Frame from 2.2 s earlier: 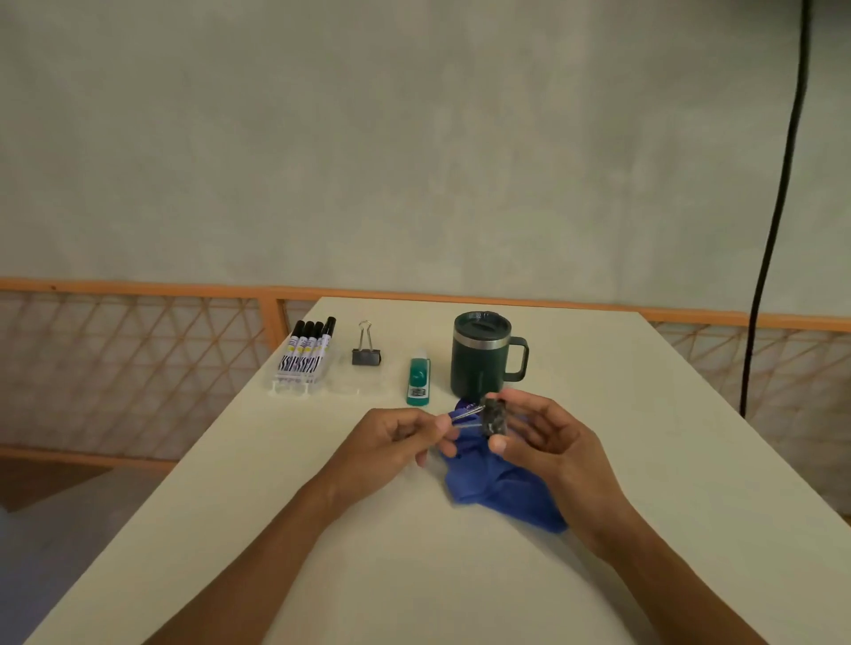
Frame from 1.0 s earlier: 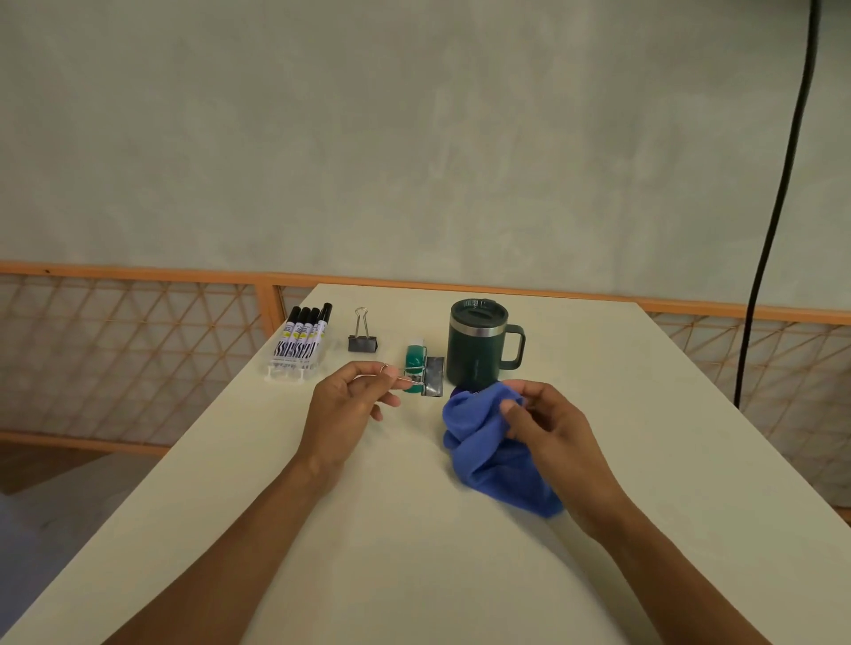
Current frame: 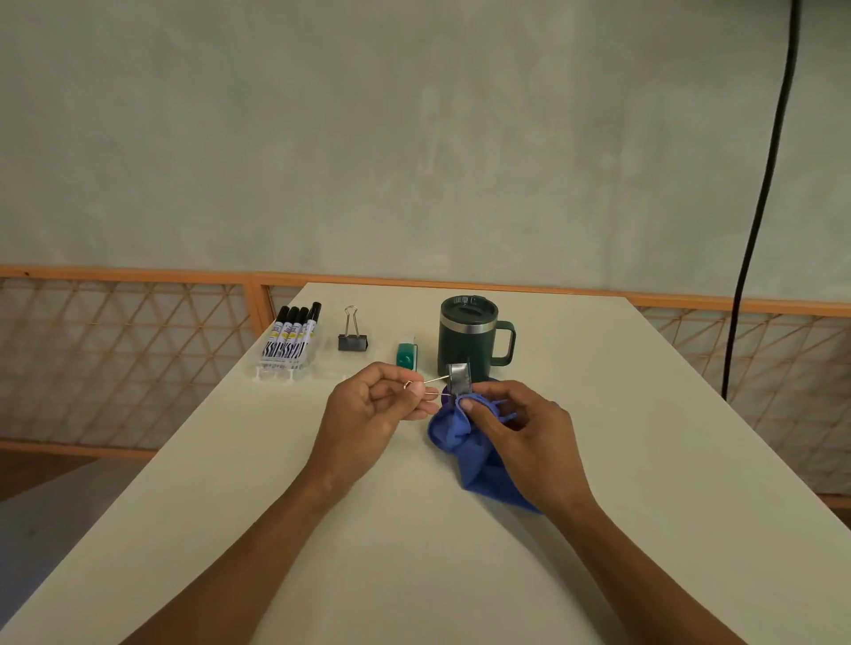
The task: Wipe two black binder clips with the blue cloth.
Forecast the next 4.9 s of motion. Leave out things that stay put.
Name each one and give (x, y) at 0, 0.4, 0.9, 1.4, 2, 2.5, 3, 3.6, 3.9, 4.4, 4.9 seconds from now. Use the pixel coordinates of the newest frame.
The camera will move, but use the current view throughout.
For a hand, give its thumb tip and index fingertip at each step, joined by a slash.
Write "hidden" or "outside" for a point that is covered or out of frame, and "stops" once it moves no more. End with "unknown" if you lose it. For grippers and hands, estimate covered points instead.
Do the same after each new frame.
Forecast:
black binder clip: (457, 380) (465, 389) (463, 397) hidden hidden (448, 380) (450, 392) (458, 387) (479, 375) (448, 382) (460, 393)
blue cloth: (479, 452) (477, 453) (475, 454) (472, 447) (476, 447) (495, 440) (476, 438) (475, 442) (487, 437) (486, 429) (474, 443)
left hand: (416, 388)/(416, 382) (425, 402)/(430, 393) (420, 403)/(431, 394) (416, 401)/(427, 394) (419, 398)/(431, 392) (404, 384)/(412, 378) (403, 400)/(423, 385) (414, 387)/(430, 378) (448, 386)/(445, 377) (407, 381)/(423, 387) (424, 391)/(437, 404)
right hand: (471, 402)/(471, 390) (472, 404)/(479, 400) (473, 396)/(480, 407) (473, 391)/(474, 410) (476, 388)/(473, 405) (514, 376)/(514, 373) (476, 399)/(485, 383) (483, 400)/(478, 404) (503, 393)/(501, 395) (495, 393)/(489, 395) (476, 395)/(480, 383)

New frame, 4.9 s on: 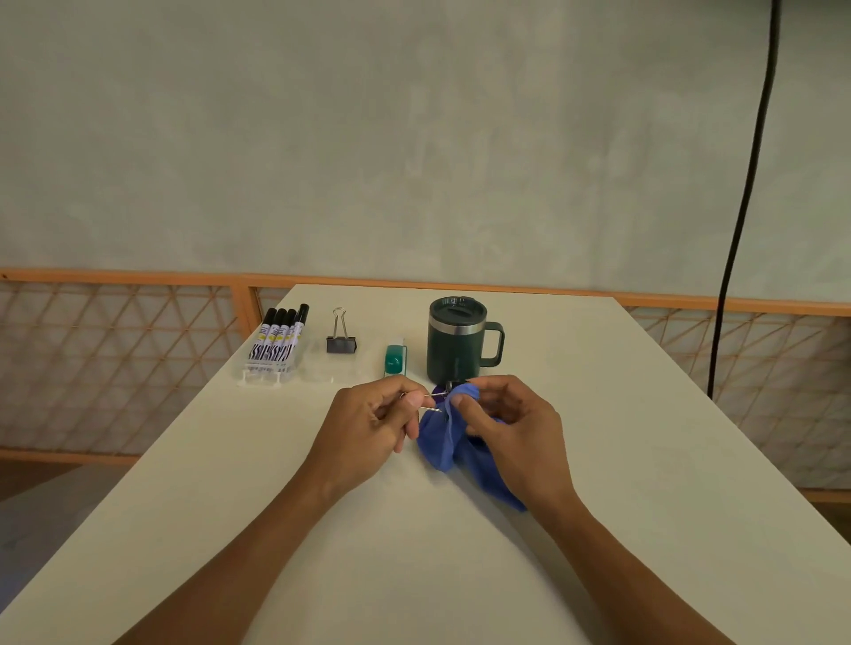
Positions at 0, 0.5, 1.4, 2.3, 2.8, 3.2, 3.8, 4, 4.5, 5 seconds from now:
left hand: (412, 393)/(425, 406) (413, 398)/(428, 411) (398, 390)/(417, 403) (398, 388)/(413, 404) (408, 389)/(414, 403) (421, 399)/(423, 414) (427, 396)/(427, 412) (429, 397)/(428, 410) (408, 375)/(424, 385) (402, 378)/(421, 389)
right hand: (464, 397)/(468, 385) (464, 392)/(474, 376) (450, 410)/(466, 400) (437, 430)/(458, 410) (466, 401)/(475, 395) (466, 395)/(475, 394) (465, 398)/(479, 397) (466, 391)/(479, 393) (451, 410)/(463, 406) (461, 404)/(467, 398)

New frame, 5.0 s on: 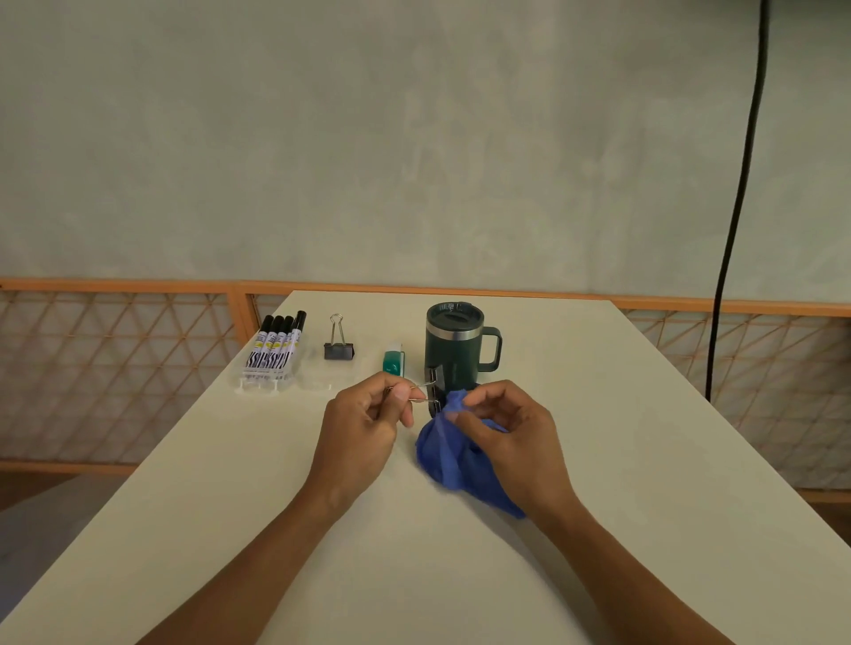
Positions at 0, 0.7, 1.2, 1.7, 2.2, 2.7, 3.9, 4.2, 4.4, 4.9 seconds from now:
black binder clip: (435, 391) (440, 402) (438, 411) (446, 412) (451, 408) (423, 392) (418, 373) (416, 395) (430, 413) (429, 410)
blue cloth: (463, 456) (470, 457) (469, 459) (468, 460) (481, 459) (467, 431) (457, 453) stops
left hand: (400, 384)/(419, 395) (402, 395)/(416, 413) (397, 398)/(413, 417) (398, 402)/(406, 423) (413, 392)/(427, 402) (390, 379)/(392, 382) (375, 366)/(381, 369) (381, 380)/(389, 380) (397, 393)/(404, 393) (396, 384)/(397, 375)
right hand: (458, 410)/(464, 404) (464, 409)/(470, 396) (459, 416)/(471, 408) (471, 404)/(462, 389) (465, 415)/(481, 383) (480, 413)/(489, 399) (458, 436)/(460, 412) (471, 402)/(473, 387) (449, 406)/(438, 385) (451, 403)/(446, 385)

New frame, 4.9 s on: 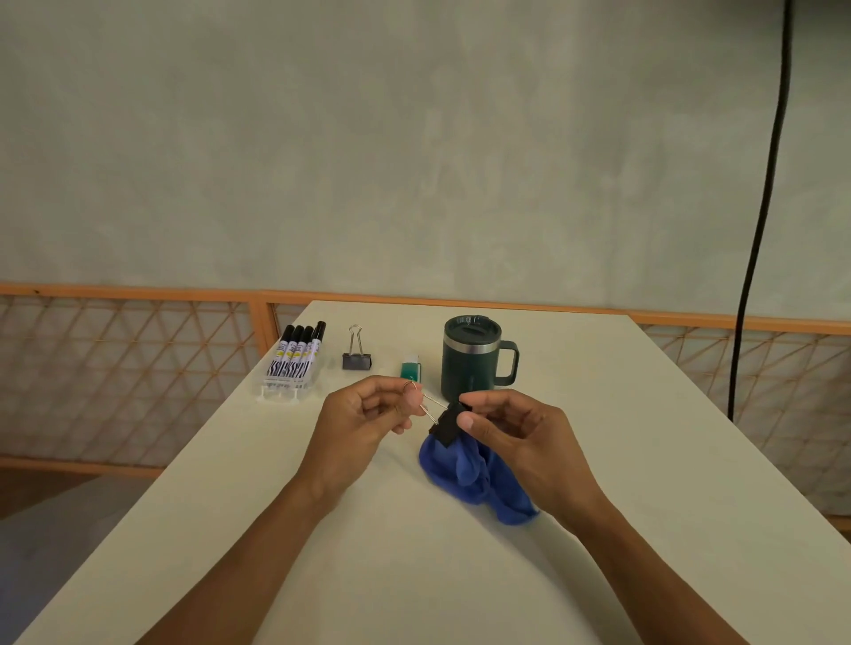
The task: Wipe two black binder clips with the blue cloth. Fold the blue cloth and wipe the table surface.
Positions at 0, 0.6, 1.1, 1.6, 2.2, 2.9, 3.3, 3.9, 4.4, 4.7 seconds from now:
black binder clip: (448, 423) (428, 419) (424, 401) (327, 356) (347, 360) stops
blue cloth: (477, 472) (477, 472) (477, 472) (477, 472) (477, 472) (477, 472) (475, 462) (432, 453) (450, 436) (435, 443)
left hand: (416, 396)/(416, 388) (403, 380)/(403, 373) (394, 369)/(395, 365) (326, 328)/(323, 330) (352, 337)/(347, 341) (350, 337)/(344, 339) (389, 374)/(382, 368) (370, 399)/(377, 371) (360, 394)/(380, 389) (350, 388)/(373, 403)
right hand: (470, 417)/(465, 399) (450, 419)/(450, 405) (450, 416)/(449, 399) (448, 445)/(443, 438) (452, 445)/(444, 441) (451, 442)/(444, 440) (467, 423)/(458, 422) (450, 469)/(459, 421) (531, 380)/(530, 376) (540, 394)/(515, 399)

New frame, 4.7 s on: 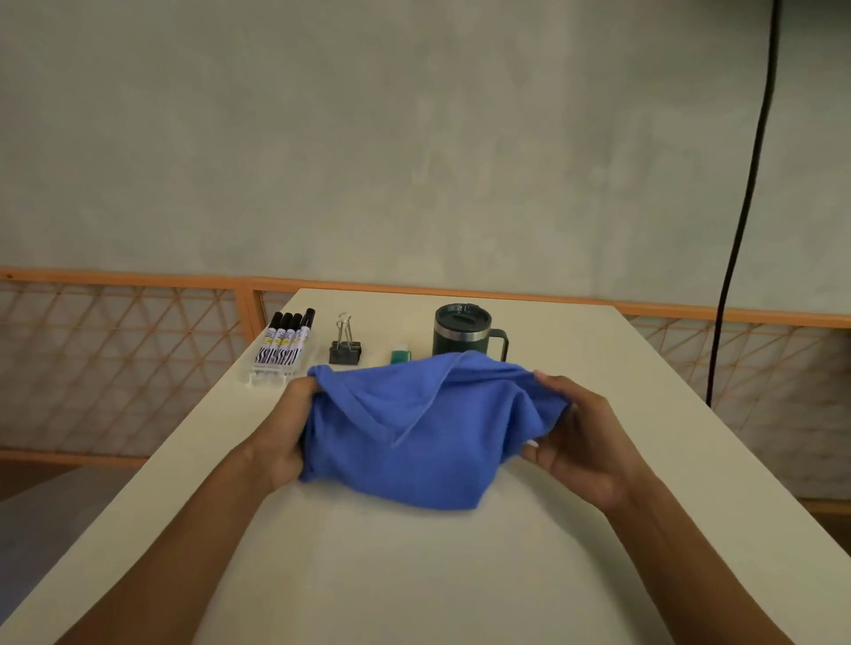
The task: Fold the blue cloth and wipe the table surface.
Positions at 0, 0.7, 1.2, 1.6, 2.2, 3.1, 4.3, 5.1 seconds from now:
blue cloth: (425, 428) (402, 427) (399, 407) (408, 379) (430, 373) (425, 458) (423, 512) (407, 496)
left hand: (341, 374)/(364, 389) (307, 331)/(311, 339) (282, 326)/(291, 314) (271, 318)/(257, 296) (290, 333)/(282, 318) (296, 411)/(298, 409) (344, 465)/(332, 455) (369, 405)/(376, 372)
right hand: (530, 380)/(505, 385) (541, 386)/(542, 346) (534, 380)/(524, 363) (564, 347)/(567, 326) (575, 350)/(586, 340) (568, 428)/(562, 419) (511, 453)/(527, 448) (394, 425)/(396, 382)

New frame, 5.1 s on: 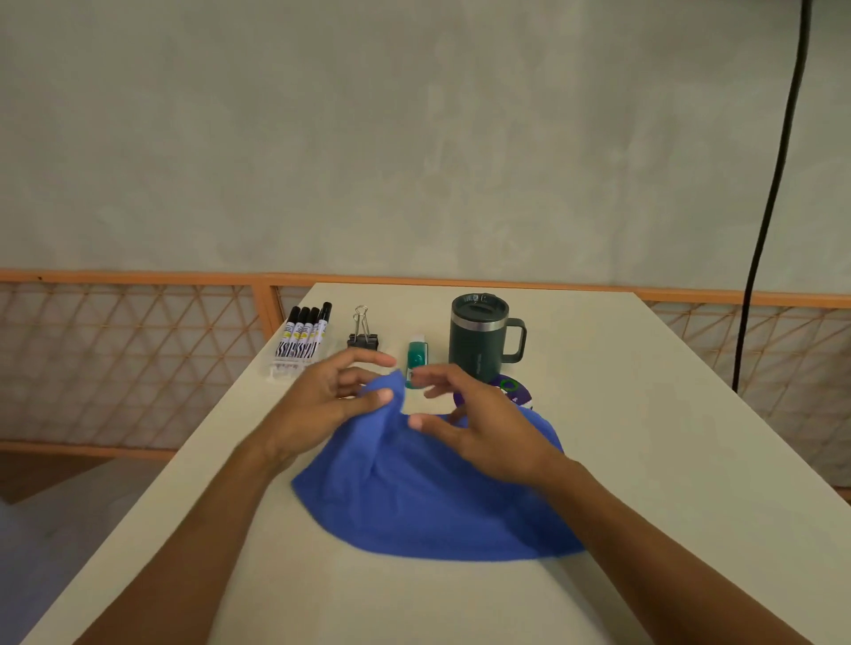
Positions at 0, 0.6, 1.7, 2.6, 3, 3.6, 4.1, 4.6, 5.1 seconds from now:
blue cloth: (428, 485) (471, 417) (445, 476) (448, 474) (449, 464) (450, 463) (452, 462) (461, 441) (453, 437)
left hand: (389, 396)/(395, 364) (393, 339)/(384, 344) (399, 405)/(395, 416) (425, 398)/(424, 394) (431, 389)/(438, 382) (422, 397)/(425, 383) (388, 535)/(396, 494) (396, 408)/(406, 395) (387, 391)/(391, 388)
right hand: (414, 416)/(415, 374) (494, 324)/(500, 305) (502, 434)/(499, 417) (480, 433)/(490, 423) (460, 444)/(457, 389) (500, 408)/(506, 394) (504, 516)/(504, 497) (523, 424)/(520, 410) (485, 428)/(472, 414)

